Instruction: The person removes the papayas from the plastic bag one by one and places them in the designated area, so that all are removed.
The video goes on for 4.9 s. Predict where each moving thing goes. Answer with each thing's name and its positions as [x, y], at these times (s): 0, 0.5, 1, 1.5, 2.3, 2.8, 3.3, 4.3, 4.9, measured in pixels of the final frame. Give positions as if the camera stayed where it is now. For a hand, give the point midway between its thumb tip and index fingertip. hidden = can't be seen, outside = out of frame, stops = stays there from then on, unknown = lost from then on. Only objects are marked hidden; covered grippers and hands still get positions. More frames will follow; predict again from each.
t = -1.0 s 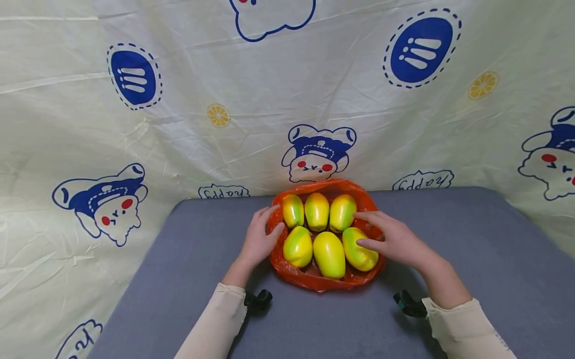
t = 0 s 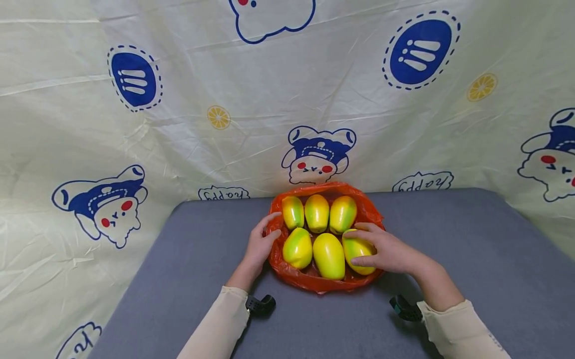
yellow-green papaya: [359, 251] [361, 247] [373, 222] [392, 213] [406, 217] [407, 219] [410, 217] stops
right hand: [355, 248] [358, 246] [374, 221] [394, 208] [410, 211] [412, 212] [415, 211] [408, 201] [377, 203]

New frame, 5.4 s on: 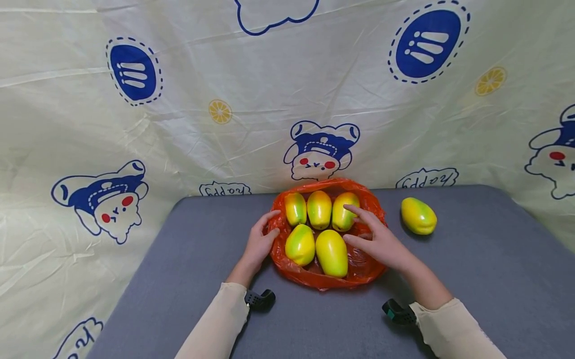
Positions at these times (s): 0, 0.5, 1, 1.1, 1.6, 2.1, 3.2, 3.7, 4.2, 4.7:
yellow papaya: [332, 253] [332, 253] [332, 253] [332, 254] [333, 255] [338, 252] [382, 206] [405, 197] [432, 192] [450, 195]
right hand: [353, 220] [339, 237] [333, 243] [333, 245] [333, 250] [339, 246] [386, 197] [411, 187] [440, 183] [458, 186]

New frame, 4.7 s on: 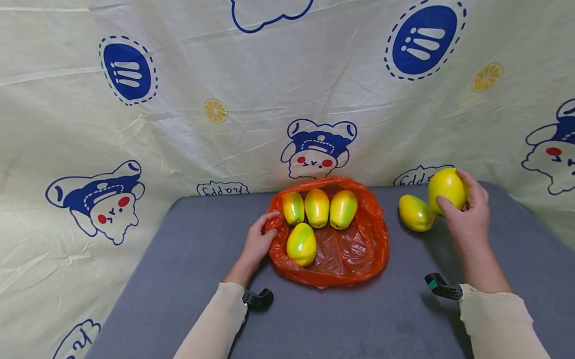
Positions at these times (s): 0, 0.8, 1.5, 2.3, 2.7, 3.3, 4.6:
yellow papaya: [447, 192] [452, 210] [447, 220] stops
right hand: [455, 183] [460, 199] [456, 207] [461, 202] [462, 192] [428, 179] [322, 233]

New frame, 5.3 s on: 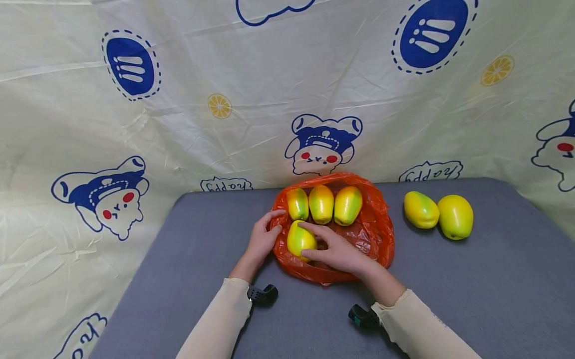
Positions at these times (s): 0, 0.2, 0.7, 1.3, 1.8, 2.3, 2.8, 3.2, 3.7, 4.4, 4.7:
long yellow-green papaya: [302, 241] [301, 240] [302, 241] [306, 235] [329, 223] [364, 223] [386, 230] [403, 235] [420, 241] [437, 243] [437, 245]
right hand: [310, 236] [309, 237] [307, 237] [315, 231] [340, 220] [374, 214] [393, 219] [407, 224] [422, 231] [438, 235] [440, 236]

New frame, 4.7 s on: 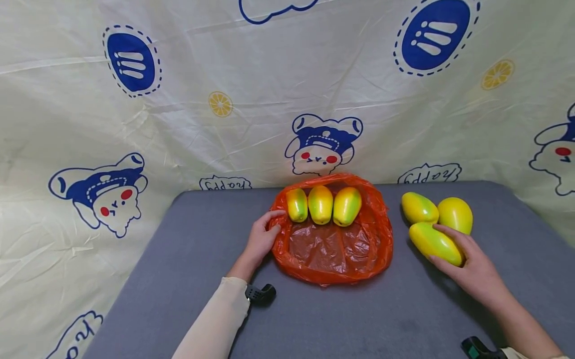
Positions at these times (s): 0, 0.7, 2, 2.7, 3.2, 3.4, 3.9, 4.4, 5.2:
left hand: [294, 217] [294, 217] [294, 217] [294, 217] [294, 216] [294, 217] [294, 216] [292, 215] [284, 209]
right hand: [439, 238] [443, 238] [444, 237] [435, 219] [392, 205] [382, 203] [377, 209] [381, 212] [379, 216]

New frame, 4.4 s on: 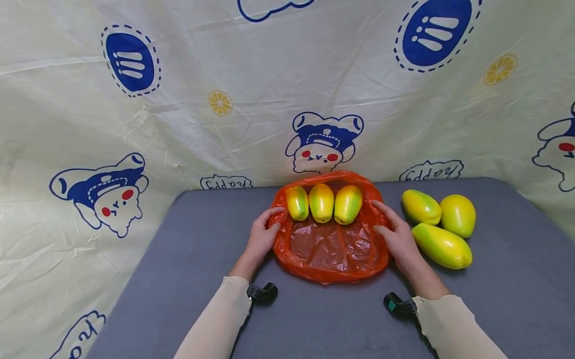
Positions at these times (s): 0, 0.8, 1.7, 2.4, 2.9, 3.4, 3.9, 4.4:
yellow-green papaya: [297, 203] [297, 203] [297, 203] [297, 203] [298, 210] [299, 214] [288, 206] [264, 201]
left hand: [293, 214] [285, 208] [309, 199] [308, 194] [311, 201] [311, 206] [301, 198] [278, 193]

